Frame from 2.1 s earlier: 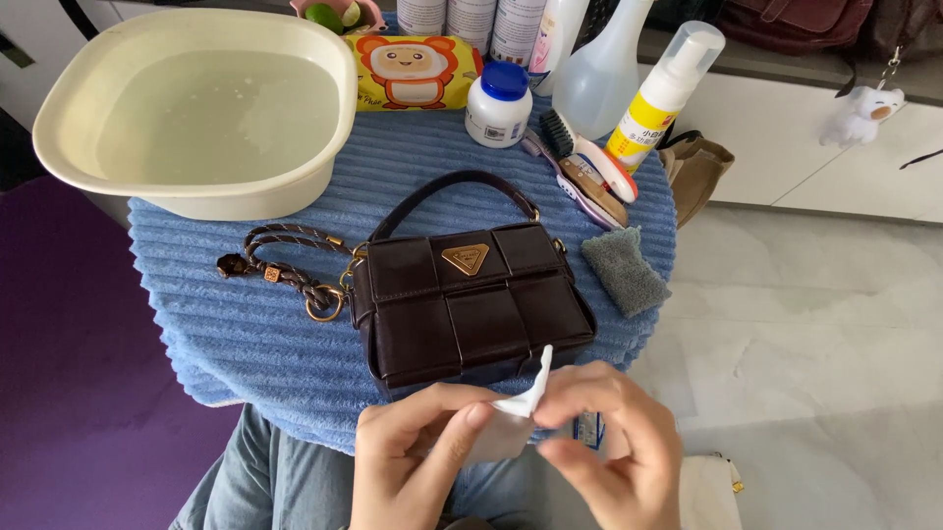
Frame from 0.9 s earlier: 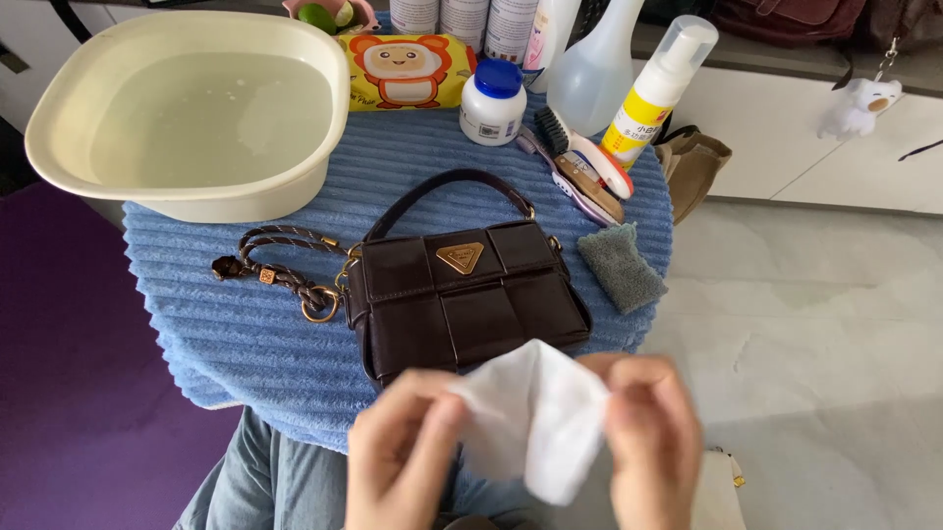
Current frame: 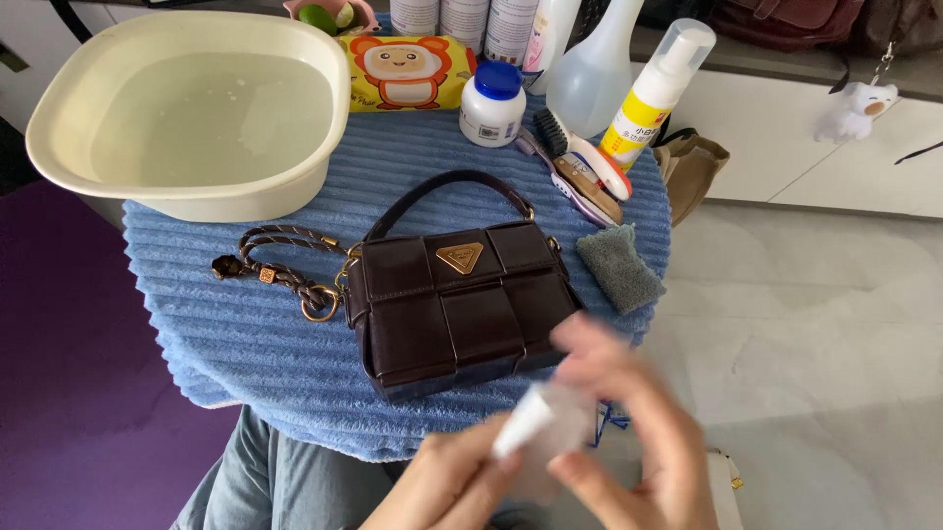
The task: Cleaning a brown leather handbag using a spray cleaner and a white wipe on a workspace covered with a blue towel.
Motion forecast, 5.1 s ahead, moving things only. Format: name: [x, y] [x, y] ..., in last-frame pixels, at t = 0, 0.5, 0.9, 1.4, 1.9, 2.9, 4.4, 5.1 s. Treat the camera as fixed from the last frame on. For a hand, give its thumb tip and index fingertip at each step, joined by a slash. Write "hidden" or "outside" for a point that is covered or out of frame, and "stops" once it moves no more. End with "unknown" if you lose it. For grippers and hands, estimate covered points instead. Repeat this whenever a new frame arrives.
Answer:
brown leather handbag: [466, 306] [466, 306] [482, 284] [466, 241] [459, 244] [451, 241] [469, 241] [469, 241]
white wipe: [542, 427] [595, 292] [602, 290] [601, 235] [522, 207] [486, 236] [406, 359] hidden
left hand: [521, 452]/[558, 429] [318, 318]/[337, 299] [403, 317]/[368, 248] [404, 301]/[335, 232] [403, 309]/[338, 249] [397, 310]/[335, 254] [394, 356]/[391, 297] [230, 251]/[279, 231]
right hand: [572, 435]/[577, 369] [618, 276]/[611, 256] [616, 269]/[605, 245] [630, 228]/[634, 218] [524, 217]/[525, 220] [486, 275]/[473, 227] [426, 348]/[407, 344] [407, 415]/[398, 386]

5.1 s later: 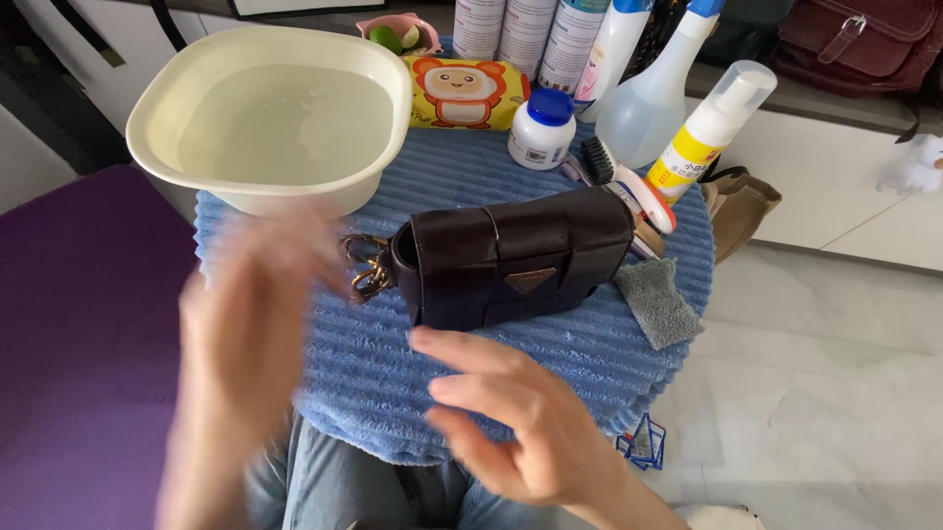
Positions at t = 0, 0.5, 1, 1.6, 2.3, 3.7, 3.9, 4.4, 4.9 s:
brown leather handbag: [513, 259] [513, 259] [513, 259] [513, 259] [513, 259] [513, 259] [513, 259] [524, 243] [498, 258]
white wipe: hidden hidden hidden hidden [311, 146] [542, 403] [686, 264] [432, 256] [597, 218]
left hand: [306, 246]/[346, 232] [267, 90]/[246, 110] [237, 93]/[237, 117] [260, 106]/[215, 120] [300, 177]/[322, 159] [546, 415]/[511, 420] [461, 340]/[404, 312] [438, 300]/[404, 233] [445, 300]/[408, 260]
right hand: [442, 418]/[439, 388] [559, 399]/[539, 376] [580, 394]/[537, 376] [571, 394]/[526, 401] [521, 400]/[497, 377] [545, 393]/[538, 381] [668, 262]/[704, 271] [451, 273]/[417, 236] [615, 249]/[611, 196]

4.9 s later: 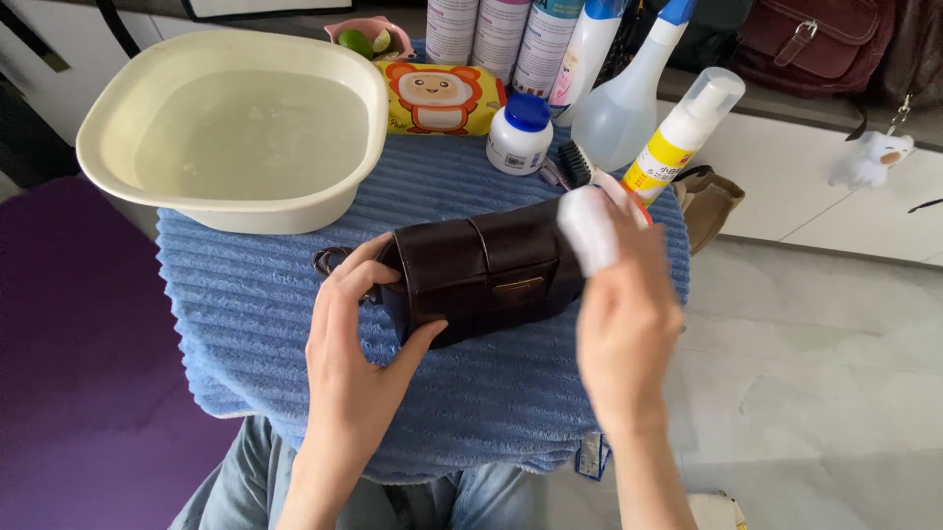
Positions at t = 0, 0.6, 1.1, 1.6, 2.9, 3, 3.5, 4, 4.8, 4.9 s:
brown leather handbag: [489, 272] [498, 258] [511, 259] [491, 257] [499, 254] [501, 253] [470, 225] [472, 235] [497, 273] [491, 276]
white wipe: [588, 230] [455, 323] [422, 283] [466, 354] [442, 278] [442, 279] [440, 303] [655, 171] [547, 191] [514, 219]
left hand: [436, 318]/[397, 280] [422, 320]/[387, 269] [427, 329]/[389, 262] [396, 334]/[373, 241] [400, 314]/[388, 247] [399, 315]/[386, 246] [363, 310]/[359, 225] [376, 302]/[353, 225] [384, 313]/[398, 295] [386, 311]/[400, 296]
right hand: [607, 260]/[602, 208] [488, 355]/[455, 304] [443, 297]/[418, 262] [478, 379]/[456, 371] [449, 319]/[443, 325] [452, 316]/[443, 324] [464, 336]/[447, 325] [663, 177]/[669, 177] [549, 216]/[526, 188] [523, 240]/[504, 203]

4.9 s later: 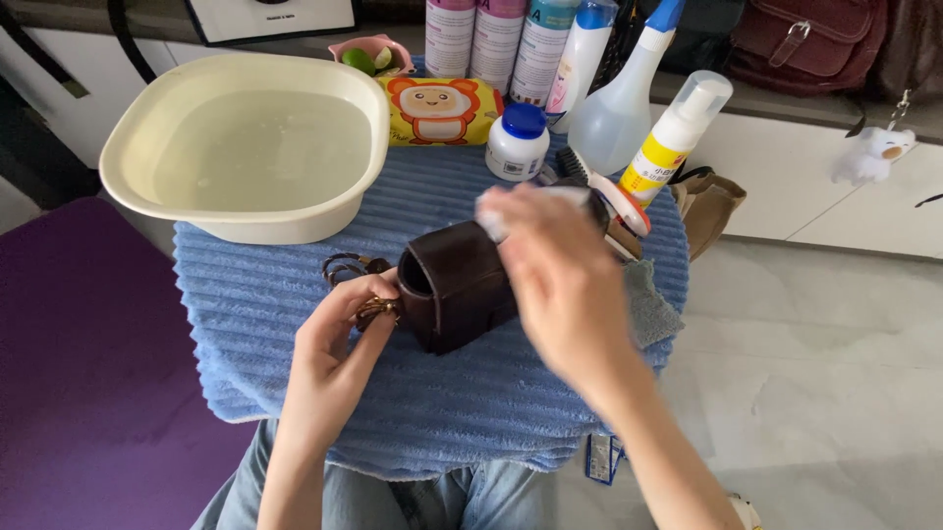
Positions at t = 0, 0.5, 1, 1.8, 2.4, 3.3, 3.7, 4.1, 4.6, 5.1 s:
brown leather handbag: [483, 274] [478, 274] [502, 252] [494, 266] [497, 244] [492, 277] [508, 254] [527, 323] [530, 331] [537, 327]
white wipe: [501, 218] [493, 211] [449, 244] [553, 195] [397, 293] [531, 260] [404, 362] [615, 253] [593, 250] [588, 447]
left hand: [384, 310]/[396, 295] [366, 304]/[394, 295] [365, 306]/[393, 296] [361, 307]/[397, 300] [367, 305]/[392, 282] [367, 313]/[396, 304] [369, 325]/[399, 309] [458, 407]/[446, 384] [504, 404]/[467, 360] [495, 420]/[469, 377]
right hand: [511, 237]/[491, 203] [482, 261]/[486, 194] [447, 352]/[430, 234] [558, 217]/[544, 184] [388, 382]/[383, 265] [554, 261]/[509, 246] [445, 352]/[404, 336] [637, 245]/[621, 264] [646, 268]/[630, 244] [608, 416]/[539, 395]

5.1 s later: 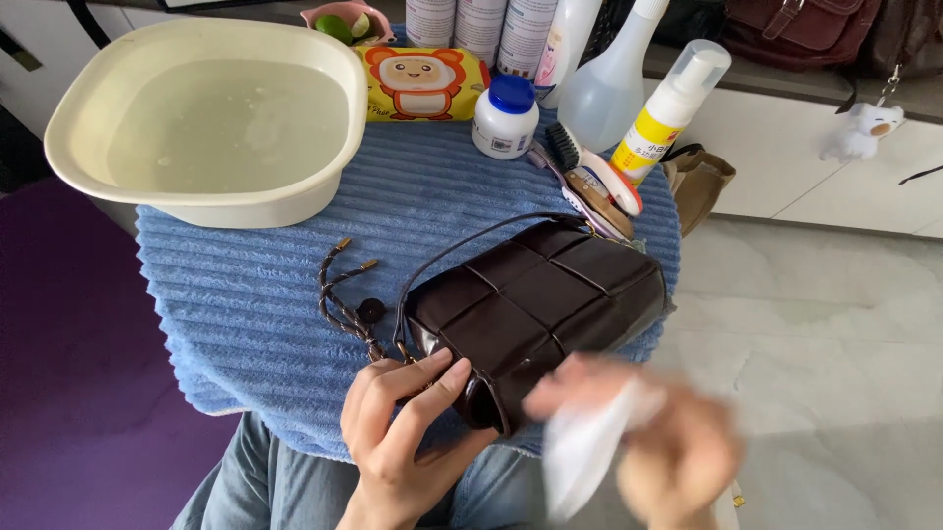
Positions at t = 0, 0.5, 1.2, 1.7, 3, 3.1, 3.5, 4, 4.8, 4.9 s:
brown leather handbag: [530, 315] [529, 304] [533, 305] [513, 302] [533, 303] [529, 299] [526, 288] [525, 290] [518, 276] [511, 260]
white wipe: [586, 442] [494, 408] [558, 491] [534, 301] [722, 266] [675, 224] [627, 299] [607, 245] [588, 238] [583, 257]
left hand: [488, 414]/[460, 369] [486, 405]/[460, 370] [494, 391]/[447, 340] [486, 388]/[444, 341] [482, 380]/[439, 336] [483, 377]/[436, 333] [493, 359]/[426, 318] [493, 357]/[425, 312] [482, 345]/[414, 297] [470, 328]/[404, 283]
right hand: [608, 411]/[533, 387] [563, 422]/[519, 397] [602, 465]/[556, 444] [567, 335]/[542, 321] [759, 255]/[746, 253] [727, 244]/[719, 229] [660, 324]/[649, 298] [638, 261]/[634, 227] [608, 268]/[590, 241] [591, 287]/[581, 262]

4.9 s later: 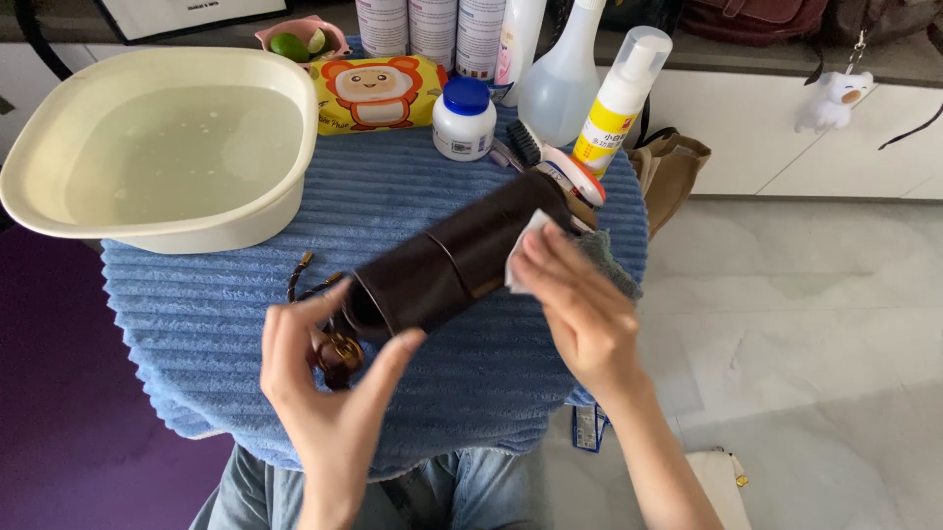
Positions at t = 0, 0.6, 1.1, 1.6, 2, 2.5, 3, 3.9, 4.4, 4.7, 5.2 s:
brown leather handbag: [454, 261] [433, 250] [430, 248] [433, 237] [421, 245] [432, 235] [426, 248] [423, 264] [428, 293] [434, 288] [435, 286]
white wipe: [526, 252] [513, 174] [376, 407] [375, 258] [400, 330] [376, 270] [393, 359] [560, 239] [504, 233] [389, 510] hidden
left hand: [417, 331]/[349, 293] [382, 327]/[331, 257] [365, 323]/[333, 260] [370, 330]/[330, 269] [365, 325]/[334, 262] [369, 329]/[336, 267] [366, 331]/[335, 267] [383, 329]/[326, 271] [383, 334]/[334, 274] [373, 332]/[336, 275] [373, 330]/[337, 276]
right hand: [538, 280]/[523, 256] [528, 220]/[526, 165] [417, 413]/[395, 351] [392, 316]/[341, 288] [433, 375]/[390, 349] [397, 317]/[377, 279] [413, 374]/[400, 362] [582, 230]/[569, 206] [528, 265]/[517, 224] [434, 437]/[393, 443] [521, 501]/[571, 528]

